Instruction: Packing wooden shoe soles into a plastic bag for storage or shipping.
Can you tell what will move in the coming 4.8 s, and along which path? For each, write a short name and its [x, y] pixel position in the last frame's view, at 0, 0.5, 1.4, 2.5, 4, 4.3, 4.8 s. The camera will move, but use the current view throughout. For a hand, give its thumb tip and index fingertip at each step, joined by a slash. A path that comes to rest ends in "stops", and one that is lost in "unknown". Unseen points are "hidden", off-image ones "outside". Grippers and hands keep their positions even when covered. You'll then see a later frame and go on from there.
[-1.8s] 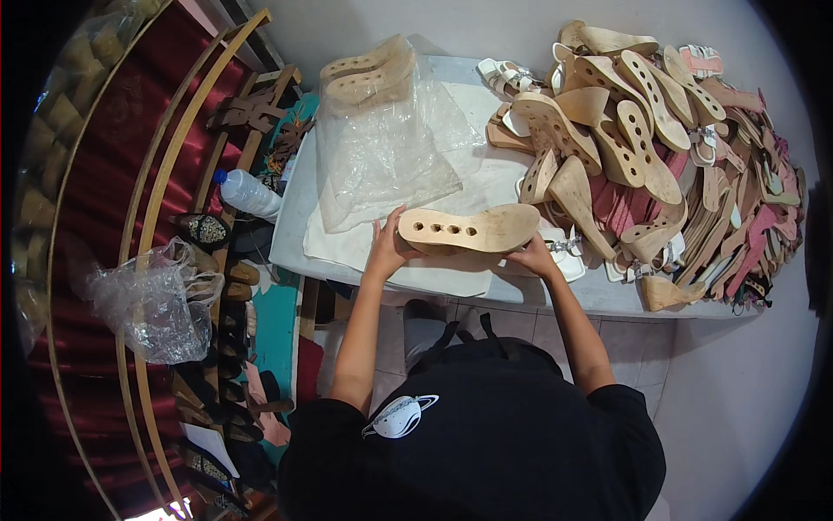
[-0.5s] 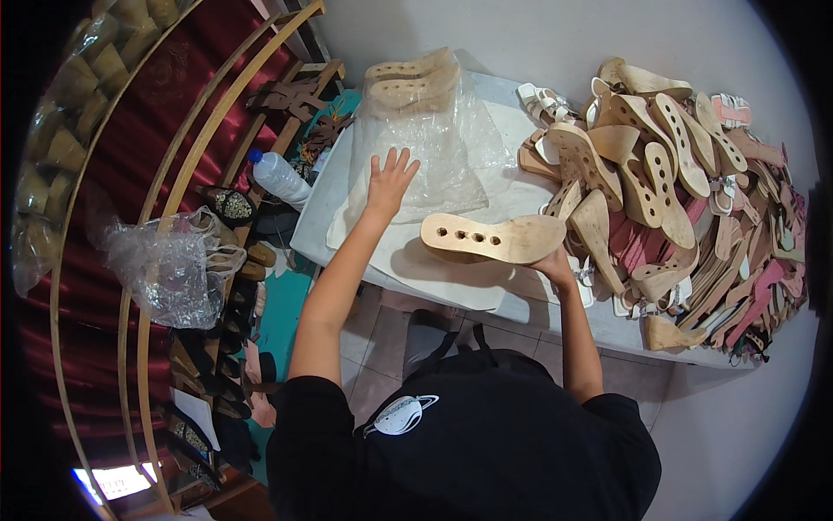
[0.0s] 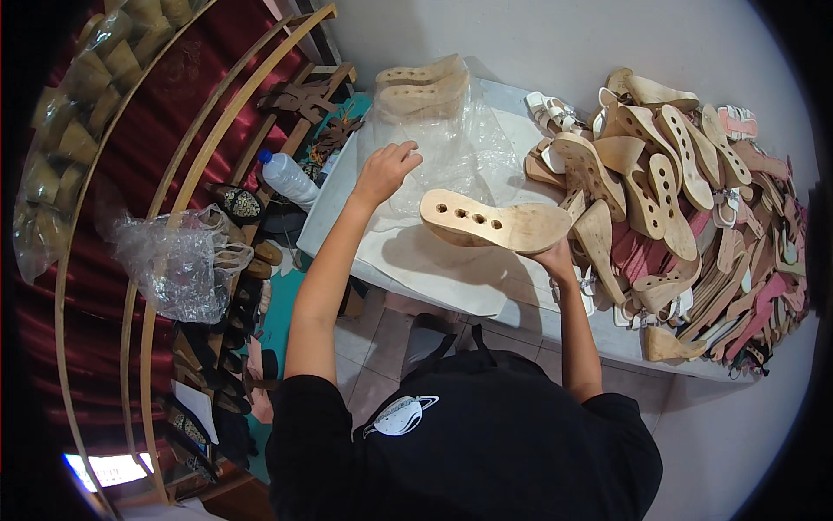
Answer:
clear plastic bag: [429, 154] [429, 133] [423, 122] [425, 132] [433, 157] stops
stacked pair of pale wooden soles: [496, 223] [490, 205] [447, 175] [429, 118] [422, 125] [427, 119] [436, 120]
left hand: [406, 164]/[416, 159] [392, 154]/[400, 152] [400, 157]/[419, 124] [443, 218]/[448, 194] [381, 144]/[376, 149] [384, 129]/[378, 132] [393, 133]/[391, 134]
right hand: [518, 256]/[532, 217] [510, 240]/[524, 212] [458, 203]/[474, 181] [450, 142]/[462, 120] [454, 140]/[471, 135] [461, 129]/[475, 134] [470, 132]/[478, 130]

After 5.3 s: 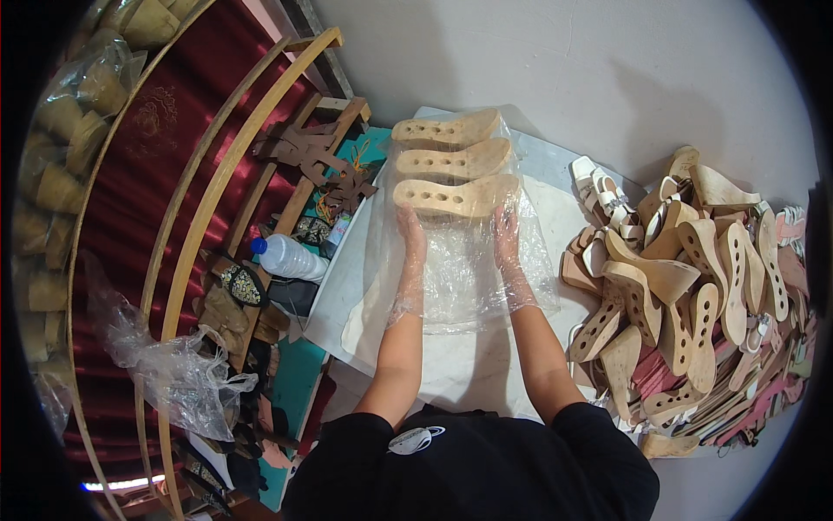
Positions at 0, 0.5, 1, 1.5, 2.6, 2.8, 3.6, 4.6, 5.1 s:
wooden wedge sole with holes: [621, 365] [621, 365] [621, 365] [621, 365] [615, 367] [615, 381] [510, 364] [510, 373] [510, 373]
left hand: [404, 204]/[397, 200] [419, 218]/[396, 214] [473, 278]/[450, 253] [506, 365]/[503, 336] [616, 345]/[606, 309] [609, 372]/[605, 330] [471, 366]/[464, 326] [569, 335]/[575, 318] [608, 277]/[614, 246]
right hand: [495, 209]/[509, 200] [491, 224]/[511, 209] [492, 271]/[507, 249] [524, 370]/[526, 351] [613, 409]/[625, 399] [618, 416]/[627, 407] [533, 383]/[530, 368] [581, 358]/[589, 348] [613, 353]/[617, 342]

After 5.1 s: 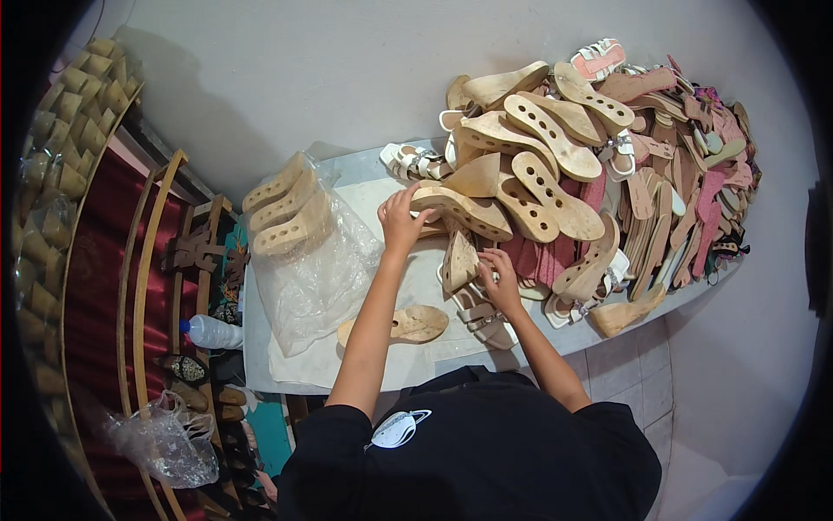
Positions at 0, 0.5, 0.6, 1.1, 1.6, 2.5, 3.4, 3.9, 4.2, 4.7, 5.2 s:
stained wooden wedge sole with holes: [462, 210] [460, 233] [453, 248] [434, 280] [419, 281] [376, 300] [389, 323] [388, 324] [389, 324] [400, 330] [410, 331]
left hand: [432, 213]/[418, 187] [434, 240]/[418, 233] [426, 267]/[408, 266] [425, 339]/[405, 333] [379, 317]/[343, 263] [404, 324]/[362, 279] [369, 353]/[334, 315] [370, 353]/[334, 316] [372, 350]/[341, 312] [387, 363]/[342, 332] [403, 369]/[358, 346]
right hand: [482, 266]/[481, 257] [485, 246]/[472, 252] [484, 244]/[465, 260] [420, 287]/[443, 276] [410, 303]/[428, 267] [422, 314]/[402, 265] [431, 337]/[419, 299] [430, 337]/[418, 298] [433, 341]/[416, 298] [441, 330]/[451, 279] [461, 332]/[460, 321]

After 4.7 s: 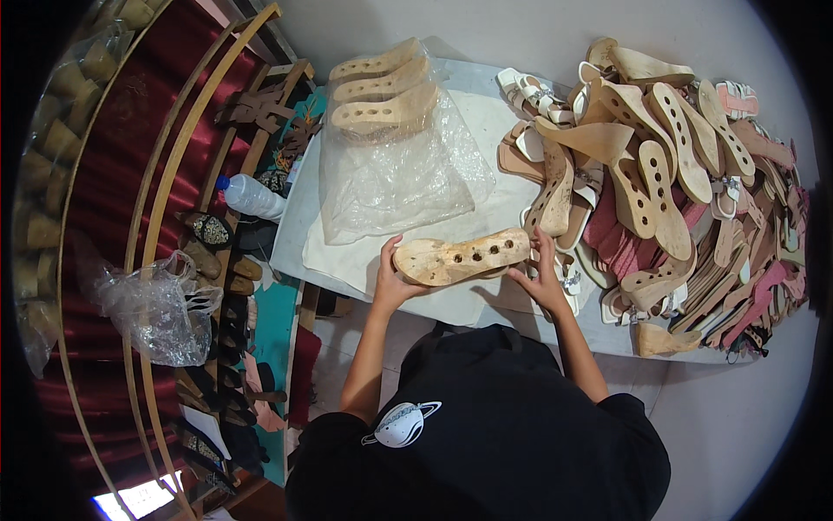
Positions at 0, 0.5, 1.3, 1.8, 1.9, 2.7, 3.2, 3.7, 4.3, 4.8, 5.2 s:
wooden wedge sole with holes: hidden hidden [462, 293] [479, 297] [479, 299] [453, 306] [449, 312] hidden hidden hidden hidden
stained wooden wedge sole with holes: [462, 257] [471, 261] [483, 278] [497, 281] [496, 281] [472, 269] [464, 271] [471, 274] [470, 271] [470, 255] [459, 232]
left hand: [435, 286]/[401, 236] [450, 299]/[413, 257] [454, 347]/[445, 300] [463, 335]/[458, 291] [454, 306]/[444, 260] [415, 258]/[412, 241] [427, 291]/[414, 254] [438, 293]/[420, 257] [422, 296]/[412, 250] [375, 234]/[376, 216] [381, 196]/[383, 193]
right hand: [507, 275]/[537, 227] [524, 285]/[522, 272] [455, 349]/[503, 307] [485, 329]/[519, 313] [484, 331]/[514, 315] [504, 306]/[518, 266] [493, 305]/[512, 257] [503, 309]/[528, 258] [490, 300]/[503, 264] [490, 285]/[501, 252] [479, 265]/[490, 232]

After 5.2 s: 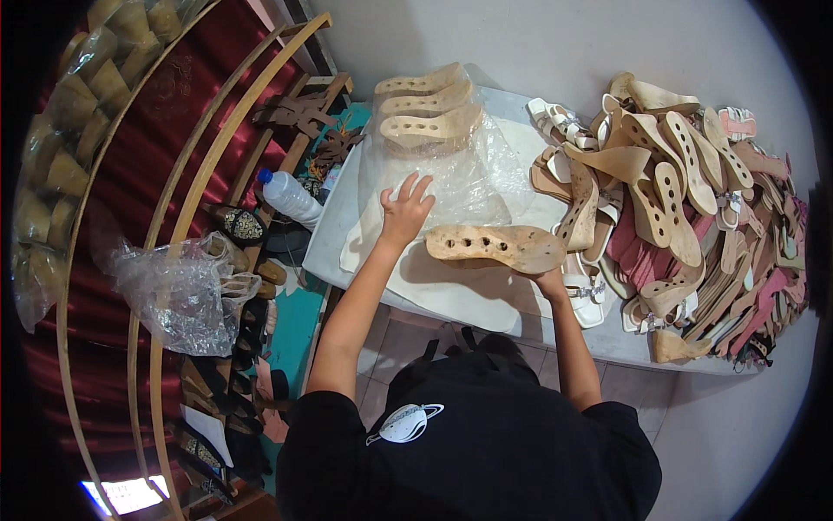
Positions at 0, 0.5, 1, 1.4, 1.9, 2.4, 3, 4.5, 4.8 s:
stained wooden wedge sole with holes: [495, 245] [500, 223] [483, 212] [468, 196] [441, 164] [435, 155] [427, 151] [436, 154] [436, 154]
left hand: [426, 205]/[428, 203] [420, 178]/[417, 175] [428, 191]/[448, 172] [430, 192]/[455, 166] [449, 209]/[462, 179] [426, 200]/[402, 189] [418, 186]/[389, 189] [431, 211]/[404, 199] [457, 234]/[436, 207]
right hand: [513, 275]/[522, 245] [520, 256]/[529, 226] [494, 245]/[503, 222] [474, 223]/[485, 200] [460, 195]/[469, 168] [457, 182]/[463, 156] [452, 177]/[458, 151] [459, 186]/[459, 167] [459, 198]/[481, 171]

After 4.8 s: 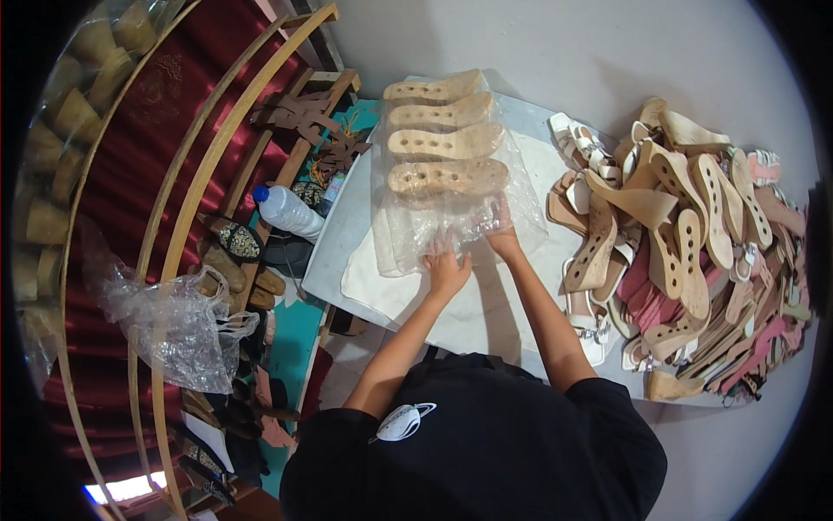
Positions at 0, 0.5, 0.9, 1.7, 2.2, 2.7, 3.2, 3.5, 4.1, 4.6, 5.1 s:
darker speckled wooden sole: [595, 247] [595, 247] [595, 247] [600, 241] [598, 249] [582, 305] [523, 307] [509, 305] [500, 304] stops
smooth tan wooden wedge sole: [639, 203] [639, 203] [639, 203] [639, 203] [639, 203] [639, 203] [639, 203] [639, 203] [639, 203] [602, 238] [631, 241]
left hand: [466, 258]/[445, 228] [493, 292]/[491, 271] [530, 296]/[525, 301] [594, 239]/[589, 208] [570, 257]/[577, 227] [549, 309]/[573, 261] [496, 330]/[513, 290] [486, 325]/[505, 287] [572, 300]/[574, 259] [616, 274]/[581, 232] [612, 284]/[606, 230]
right hand: [471, 221]/[496, 192] [516, 288]/[515, 293] [559, 298]/[558, 297] [584, 266]/[609, 243] [577, 275]/[611, 248] [609, 316]/[598, 301] [557, 282]/[537, 288] [562, 282]/[550, 275] [587, 295]/[585, 284] [633, 296]/[633, 279] [628, 284]/[631, 260]

